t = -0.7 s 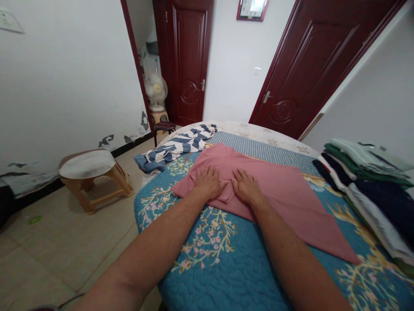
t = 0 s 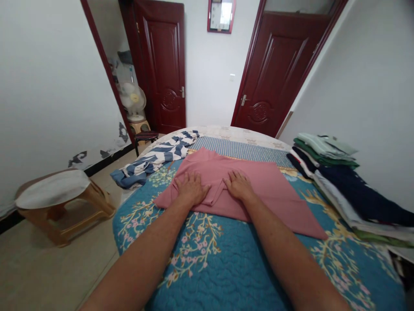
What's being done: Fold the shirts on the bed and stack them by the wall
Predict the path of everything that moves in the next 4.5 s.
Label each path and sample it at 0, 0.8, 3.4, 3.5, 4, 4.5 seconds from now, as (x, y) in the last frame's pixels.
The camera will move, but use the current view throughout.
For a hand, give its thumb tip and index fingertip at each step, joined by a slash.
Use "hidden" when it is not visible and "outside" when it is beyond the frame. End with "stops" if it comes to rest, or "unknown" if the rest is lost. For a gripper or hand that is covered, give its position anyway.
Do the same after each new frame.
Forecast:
pink shirt: (241, 187) (236, 189) (239, 198) (239, 199) (241, 197) (236, 198)
left hand: (210, 184)/(200, 173) (203, 176)/(195, 175) (179, 181)/(180, 180) (182, 174)/(182, 171) (182, 165)/(178, 160) unknown
right hand: (226, 179)/(230, 172) (272, 173)/(274, 170) unknown

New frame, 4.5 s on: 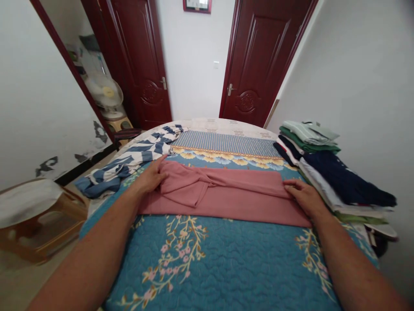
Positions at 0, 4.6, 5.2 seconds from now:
right hand: (285, 186)/(283, 184) (278, 174)/(278, 172) (282, 185)/(283, 185)

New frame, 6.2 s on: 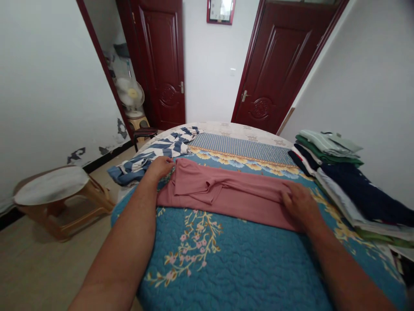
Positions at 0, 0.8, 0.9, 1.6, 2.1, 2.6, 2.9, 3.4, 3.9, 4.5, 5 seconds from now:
left hand: (175, 165)/(175, 166) (207, 182)/(205, 168) (210, 182)/(209, 175) (192, 194)/(197, 189) (191, 194)/(195, 190) (185, 193)/(190, 190) (184, 183)/(185, 184) (185, 191)/(189, 191) (204, 188)/(204, 189) (205, 180)/(205, 182) (178, 187)/(193, 180)
right hand: (284, 192)/(281, 185) (272, 195)/(266, 189) (270, 196)/(264, 189) (268, 195)/(263, 195) (269, 197)/(266, 196) (268, 197)/(268, 199) (270, 194)/(269, 196) (272, 195)/(268, 196) (270, 196)/(267, 196) (221, 195)/(214, 187) (224, 183)/(221, 183)

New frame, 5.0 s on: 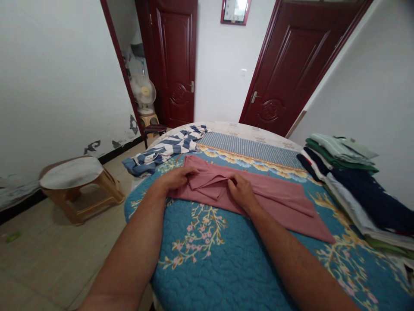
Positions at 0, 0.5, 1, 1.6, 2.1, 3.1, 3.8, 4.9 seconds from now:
pink shirt: (245, 191) (245, 191) (246, 192) (247, 192) (237, 188) (237, 188) stops
left hand: (186, 181)/(200, 175) (193, 168)/(195, 173) (192, 165)/(194, 158) (215, 184)/(211, 169) (216, 183)/(208, 166) (214, 181)/(208, 166) (215, 181)/(208, 166) (223, 185)/(225, 177)
right hand: (230, 180)/(227, 180) (227, 182)/(222, 174) (229, 178)/(226, 173) (217, 190)/(218, 177) (230, 187)/(238, 175) (314, 201)/(307, 196) (310, 200)/(312, 192) (308, 188)/(305, 189)

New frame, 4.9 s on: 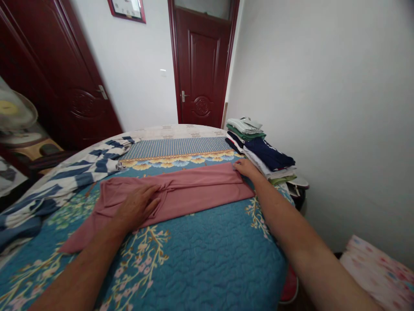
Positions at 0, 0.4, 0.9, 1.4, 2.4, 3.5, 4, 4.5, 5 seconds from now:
left hand: (159, 199)/(162, 188) (159, 199)/(162, 189) (158, 199)/(165, 189) (160, 198)/(166, 189) (149, 190)/(149, 192) (152, 195)/(156, 196) (153, 196)/(151, 186) stops
right hand: (235, 165)/(234, 166) (230, 166)/(230, 166) (229, 161)/(230, 164) (226, 163)/(223, 160) (197, 185)/(195, 187) (197, 187)/(196, 189) (211, 174)/(214, 168) (237, 166)/(237, 169) (237, 168)/(237, 171)

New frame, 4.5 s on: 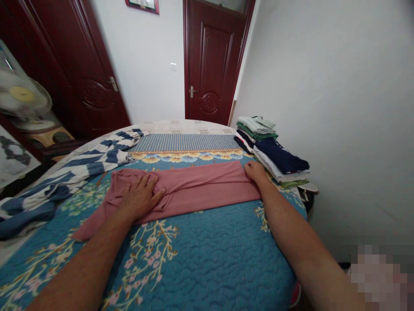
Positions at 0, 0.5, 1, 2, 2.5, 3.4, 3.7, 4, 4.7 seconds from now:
pink shirt: (186, 189) (186, 190) (182, 189) (190, 191) (185, 189) (184, 188) (185, 189) (184, 190) (169, 192)
right hand: (246, 165)/(245, 168) (246, 168)/(245, 171) (216, 175)/(220, 166) (243, 174)/(248, 175) (246, 172)/(250, 176) (243, 170)/(244, 175) (243, 170)/(242, 171) (242, 168)/(238, 167) (195, 184)/(191, 177)

